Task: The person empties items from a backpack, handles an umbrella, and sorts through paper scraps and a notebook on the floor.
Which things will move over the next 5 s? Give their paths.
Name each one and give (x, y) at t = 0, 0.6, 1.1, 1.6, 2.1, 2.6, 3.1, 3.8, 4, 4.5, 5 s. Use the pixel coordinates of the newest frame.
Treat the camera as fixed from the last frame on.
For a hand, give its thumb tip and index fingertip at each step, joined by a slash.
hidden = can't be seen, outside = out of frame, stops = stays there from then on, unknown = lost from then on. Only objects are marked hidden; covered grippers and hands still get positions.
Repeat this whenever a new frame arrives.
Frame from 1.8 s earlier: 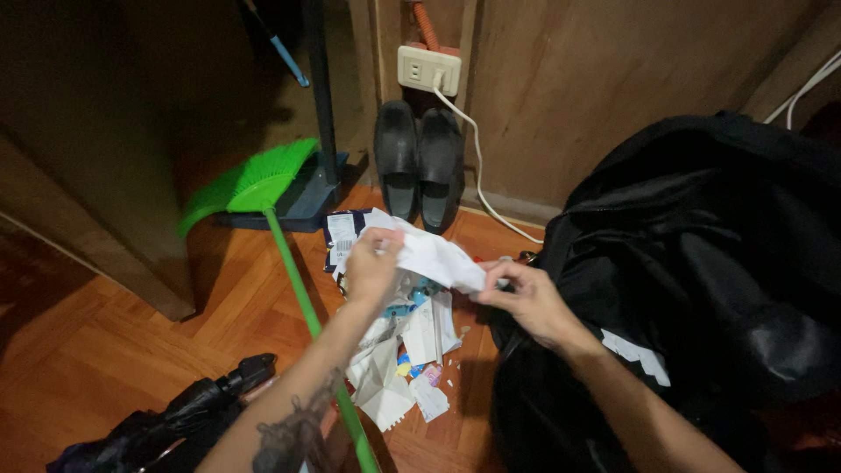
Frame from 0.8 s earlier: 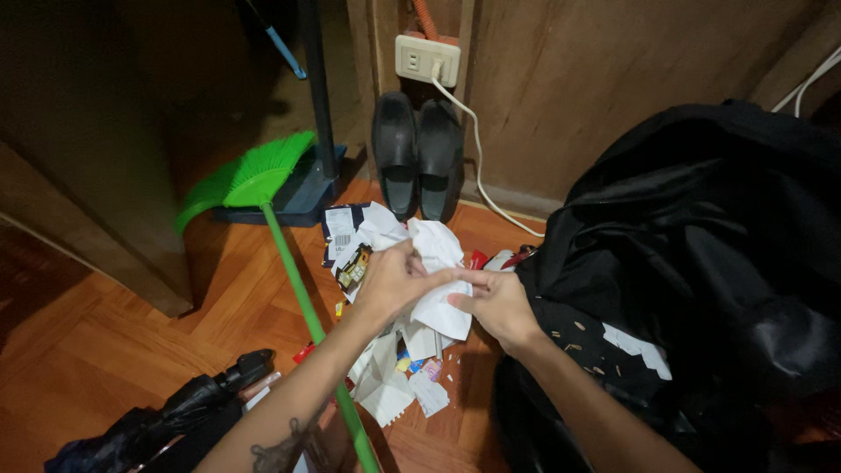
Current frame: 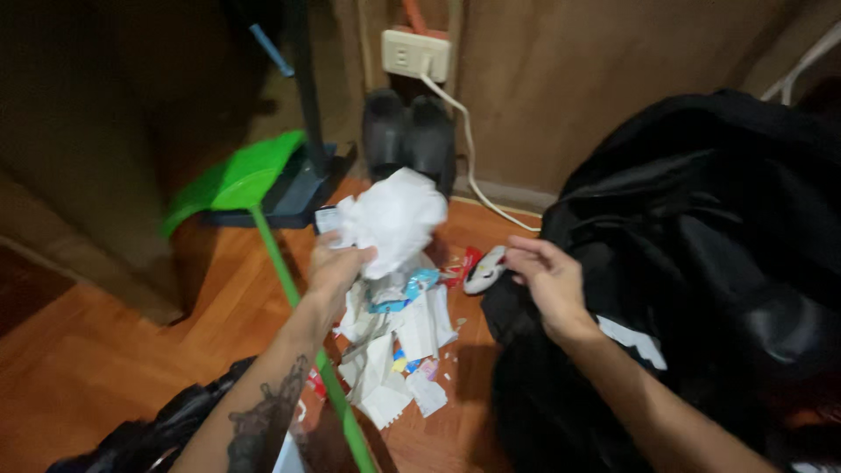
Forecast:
black backpack: (664, 282) (698, 271) (695, 267) (697, 293) (697, 293) (697, 293) (697, 293) (697, 293) (697, 293) (650, 297) (660, 295)
crumpled white paper sheet: (392, 221) (334, 259) stops
crumpled white paper scrap: (632, 342) (621, 328) (586, 308) (582, 301) (504, 271) (487, 272) (499, 261) (466, 282) (447, 257) (382, 221) (382, 221)
left hand: (374, 255)/(342, 233) (600, 313)/(610, 305) (584, 314)/(594, 304) (573, 284)/(558, 263) (506, 264)/(500, 252) (488, 251)/(479, 252) (500, 255)/(478, 233) (464, 234)/(459, 228) (434, 216)/(428, 216) (511, 304)/(514, 292) (548, 363)/(539, 356)
right hand: (516, 260)/(514, 244) (614, 336)/(654, 338) (601, 335)/(610, 325) (583, 308)/(574, 306) (531, 290)/(527, 271) (520, 278)/(516, 264) (551, 253)/(553, 237) (521, 281)/(517, 261) (539, 274)/(533, 256) (619, 327)/(612, 322) (552, 330)/(547, 317)

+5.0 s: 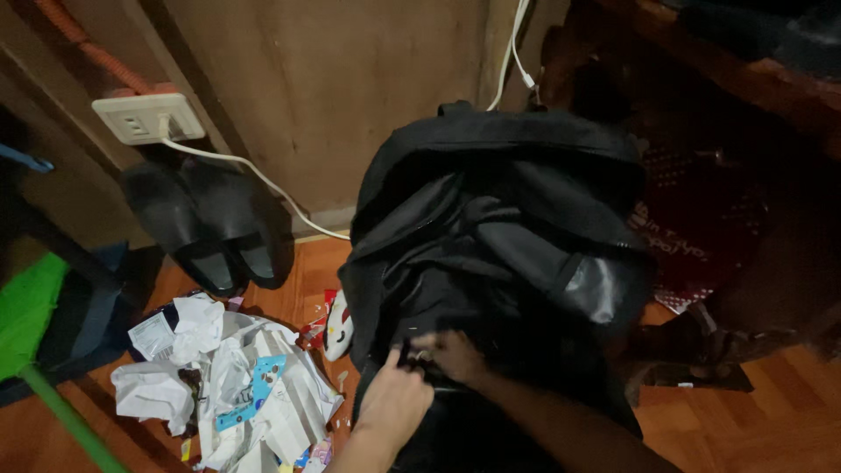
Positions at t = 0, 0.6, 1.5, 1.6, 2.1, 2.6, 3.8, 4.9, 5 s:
black backpack: (493, 289) (491, 308) (505, 326) (504, 327) (489, 354) (489, 354) (499, 352) (507, 367) (509, 363)
left hand: (423, 405)/(415, 399) (413, 419)/(409, 410) (415, 422)/(413, 412) (410, 419)/(413, 404) (223, 344)/(220, 328) (331, 403)/(306, 368) (393, 421)/(358, 369) (396, 433)/(364, 389) (398, 431)/(356, 385)
right hand: (431, 350)/(424, 337) (445, 378)/(437, 368) (491, 369)/(476, 364) (489, 367)/(475, 362) (272, 405)/(260, 392) (451, 387)/(453, 371) (416, 353)/(409, 354) (454, 362)/(453, 344) (452, 360)/(450, 340)

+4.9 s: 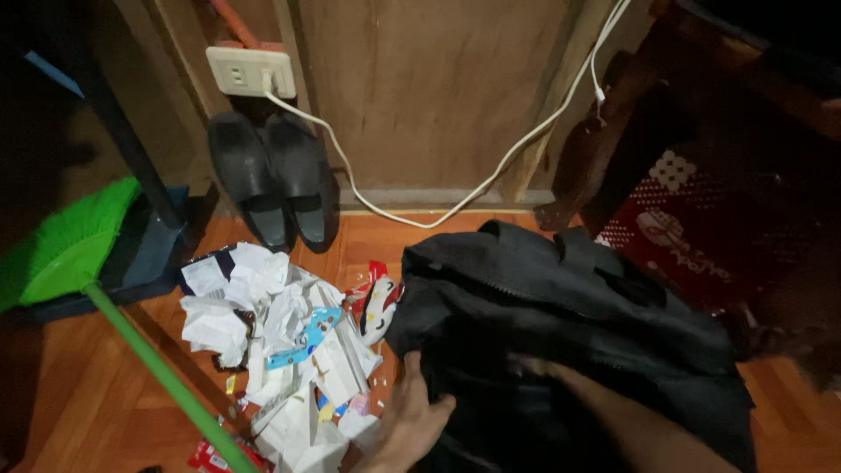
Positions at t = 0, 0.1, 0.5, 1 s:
black backpack: (559, 355) (559, 351) (549, 358) (559, 285)
left hand: (447, 398)/(415, 354) (449, 396)/(410, 348) (446, 394)/(411, 349) (452, 261)/(423, 256)
right hand: (486, 348)/(488, 331) (483, 347)/(484, 327) (470, 330)/(478, 306) (608, 410)/(575, 300)

